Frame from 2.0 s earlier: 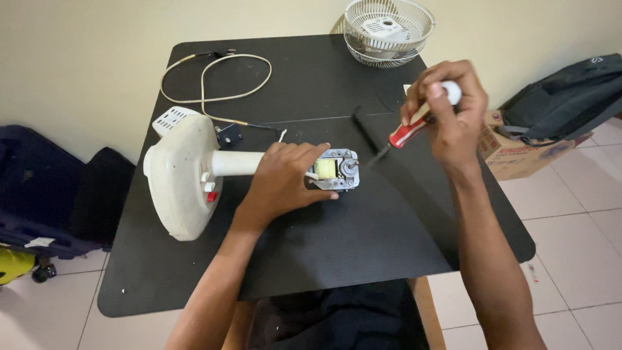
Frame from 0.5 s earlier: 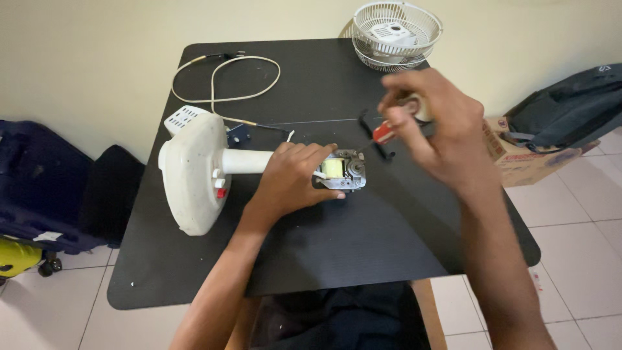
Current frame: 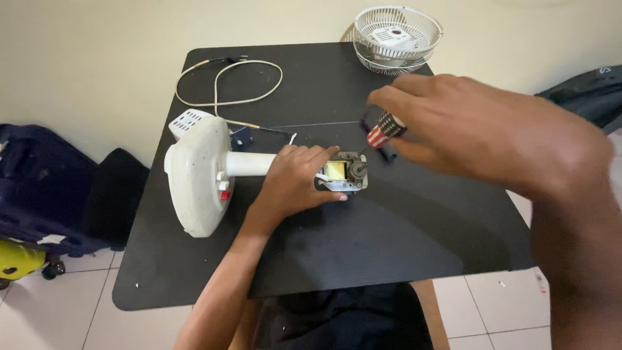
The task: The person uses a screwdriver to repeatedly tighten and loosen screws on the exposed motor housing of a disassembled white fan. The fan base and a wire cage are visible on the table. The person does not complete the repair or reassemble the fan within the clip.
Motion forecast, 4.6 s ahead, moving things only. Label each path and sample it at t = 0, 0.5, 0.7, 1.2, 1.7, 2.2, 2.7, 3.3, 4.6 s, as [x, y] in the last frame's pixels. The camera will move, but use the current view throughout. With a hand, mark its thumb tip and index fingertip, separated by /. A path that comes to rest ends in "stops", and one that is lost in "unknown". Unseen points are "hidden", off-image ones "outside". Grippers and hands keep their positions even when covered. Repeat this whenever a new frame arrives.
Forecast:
flag-patterned screwdriver: [379, 135] [377, 131] [379, 141] [389, 127] [364, 110] [362, 116] [374, 118] [366, 113] [367, 115]
right hand: [376, 149]/[380, 102] [373, 138]/[389, 109] [353, 118]/[385, 88] [389, 139]/[390, 98] [344, 127]/[347, 75] [379, 114]/[362, 73] [386, 111]/[394, 66] [374, 94]/[380, 62] [389, 87]/[380, 61]

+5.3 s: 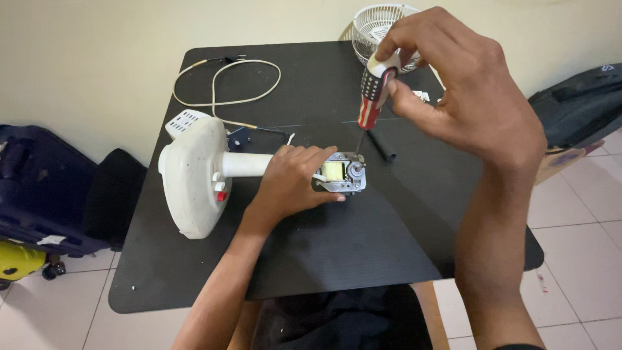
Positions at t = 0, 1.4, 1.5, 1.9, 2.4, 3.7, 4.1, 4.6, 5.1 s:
flag-patterned screwdriver: [370, 109] [379, 118] [374, 115] [374, 113] [376, 113] [372, 114] [375, 110] [376, 113] [424, 115]
right hand: [391, 84]/[392, 57] [382, 95]/[403, 75] [386, 89]/[392, 65] [384, 89]/[397, 62] [382, 88]/[402, 58] [387, 95]/[395, 63] [392, 91]/[398, 60] [377, 98]/[367, 69] [394, 71]/[389, 66]

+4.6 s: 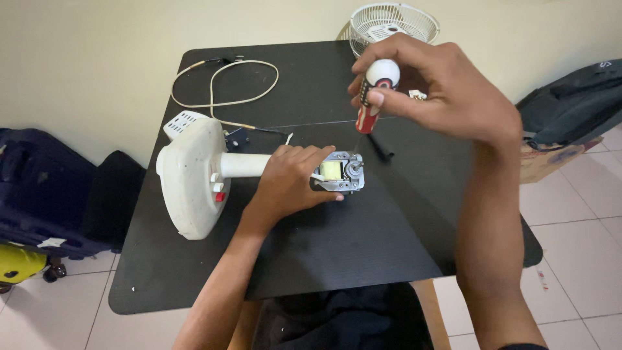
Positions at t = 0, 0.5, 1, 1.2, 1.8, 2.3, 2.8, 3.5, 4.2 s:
flag-patterned screwdriver: [368, 114] [417, 116] [389, 183] [391, 189] stops
right hand: [369, 100]/[359, 70] [386, 72]/[382, 67] [357, 152]/[368, 140] [362, 163]/[369, 151] [356, 143]/[360, 142] [354, 160]/[354, 151] [357, 161]/[353, 145] [357, 160]/[354, 147] [357, 163]/[351, 149]

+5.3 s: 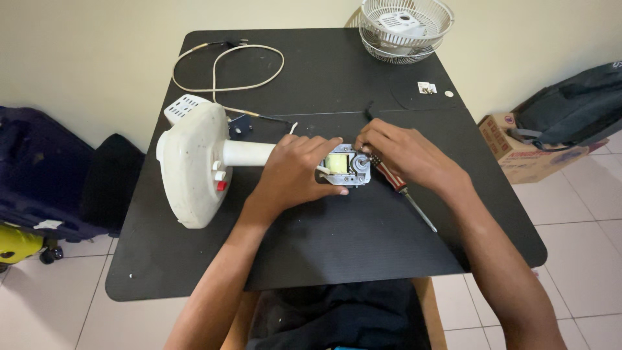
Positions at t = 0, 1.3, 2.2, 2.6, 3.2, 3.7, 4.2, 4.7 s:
long metal screw: [357, 149] [356, 150] [357, 150] [356, 151] [358, 150] [356, 148] [382, 119] [380, 134]
right hand: [372, 153]/[362, 145] [375, 158]/[360, 147] [371, 157]/[361, 147] [373, 158]/[361, 149] [363, 151]/[360, 146] [364, 150]/[361, 150] [390, 122]/[388, 121] [382, 137]/[382, 135]

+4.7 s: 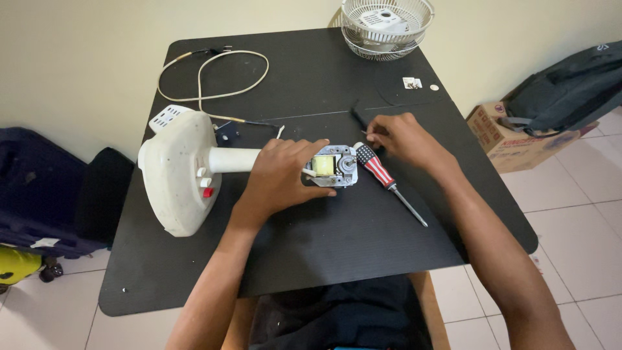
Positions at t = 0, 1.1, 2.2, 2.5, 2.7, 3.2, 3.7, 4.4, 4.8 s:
flag-patterned screwdriver: [386, 180] [386, 180] [390, 142] [392, 108] [394, 128] [382, 138] [375, 143] [361, 159] [373, 151]
right hand: [369, 135]/[369, 133] [375, 139]/[373, 133] [369, 130]/[376, 120] [390, 104]/[413, 82] [399, 143]/[418, 106] [382, 155]/[403, 117] [371, 159]/[392, 121] [360, 178]/[369, 138] [368, 159]/[387, 127]

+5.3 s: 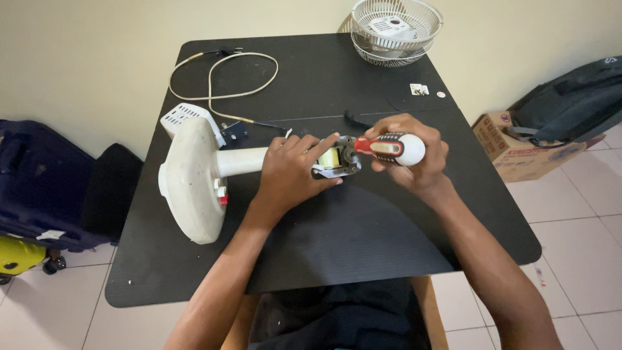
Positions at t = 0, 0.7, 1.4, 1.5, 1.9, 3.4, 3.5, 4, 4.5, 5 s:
flag-patterned screwdriver: [376, 147] [366, 126] [356, 126] [359, 115] [374, 109] [372, 115] [375, 118] [373, 118] [373, 126] [376, 118]
right hand: [368, 161]/[393, 127] [357, 142]/[404, 120] [351, 143]/[351, 112] [340, 131]/[352, 84] [366, 115]/[373, 85] [369, 128]/[375, 84] [367, 135]/[373, 89] [366, 131]/[374, 96] [368, 119]/[417, 118] [357, 133]/[375, 84]

